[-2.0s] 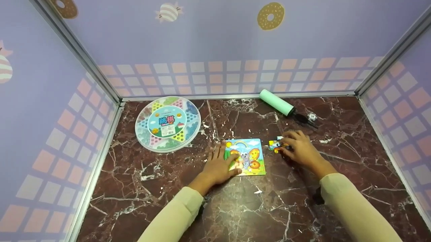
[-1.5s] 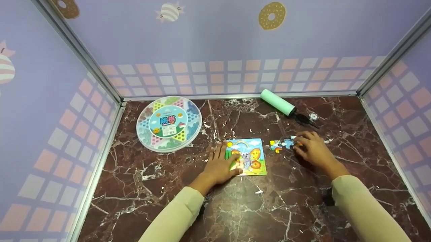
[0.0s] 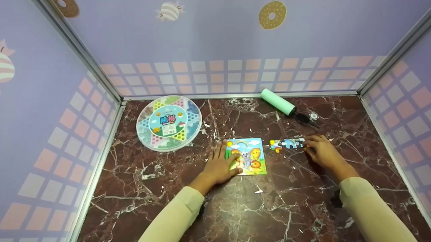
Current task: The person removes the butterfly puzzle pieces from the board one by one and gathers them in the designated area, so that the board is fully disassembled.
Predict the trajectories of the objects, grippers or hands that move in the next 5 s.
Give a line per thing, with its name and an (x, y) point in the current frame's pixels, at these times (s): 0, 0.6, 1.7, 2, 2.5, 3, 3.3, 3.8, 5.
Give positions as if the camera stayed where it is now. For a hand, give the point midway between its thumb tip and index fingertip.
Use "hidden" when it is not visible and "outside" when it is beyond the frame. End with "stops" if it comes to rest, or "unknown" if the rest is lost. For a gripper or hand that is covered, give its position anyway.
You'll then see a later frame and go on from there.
right hand: (300, 144) (300, 143) (293, 140) (281, 139) (265, 139) (253, 142) (246, 144) (234, 151) (230, 158)

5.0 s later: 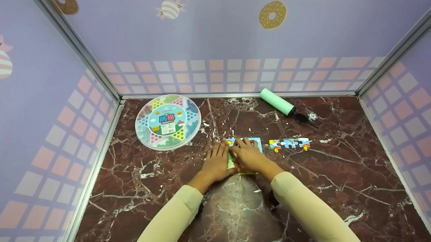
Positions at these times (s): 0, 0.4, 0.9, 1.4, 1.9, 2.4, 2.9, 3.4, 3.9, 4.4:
green and yellow wing puzzle piece: (232, 155) (232, 155) (232, 155) (233, 156) (233, 156) (232, 156) (233, 155) (241, 153) (256, 153) (270, 154)
right hand: (229, 157) (227, 158) (228, 152) (228, 151) (228, 152) (228, 153) (230, 154) (239, 153) (254, 152) (269, 154)

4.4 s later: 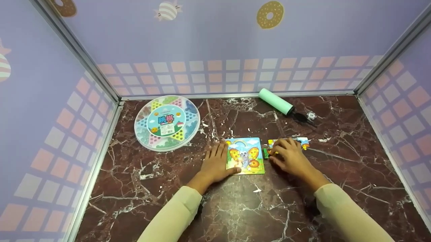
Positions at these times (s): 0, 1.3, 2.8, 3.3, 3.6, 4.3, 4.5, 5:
green and yellow wing puzzle piece: (269, 153) (275, 157) stops
right hand: (268, 154) (273, 158) (272, 158) (264, 156) (256, 154) (244, 153) (241, 153) (239, 152)

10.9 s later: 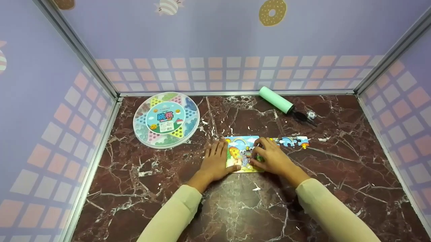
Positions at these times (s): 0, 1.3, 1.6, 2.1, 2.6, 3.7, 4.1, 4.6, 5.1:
butterfly face puzzle piece: (251, 154) (270, 152) (279, 151) (290, 154) stops
right hand: (249, 156) (270, 154) (275, 154) (282, 156) (288, 157) stops

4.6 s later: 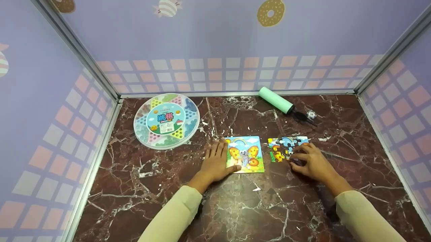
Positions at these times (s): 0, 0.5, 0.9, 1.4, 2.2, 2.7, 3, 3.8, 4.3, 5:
right hand: (287, 158) (287, 158) (288, 158) (287, 157) (265, 150) (253, 151) (252, 150) (252, 151) stops

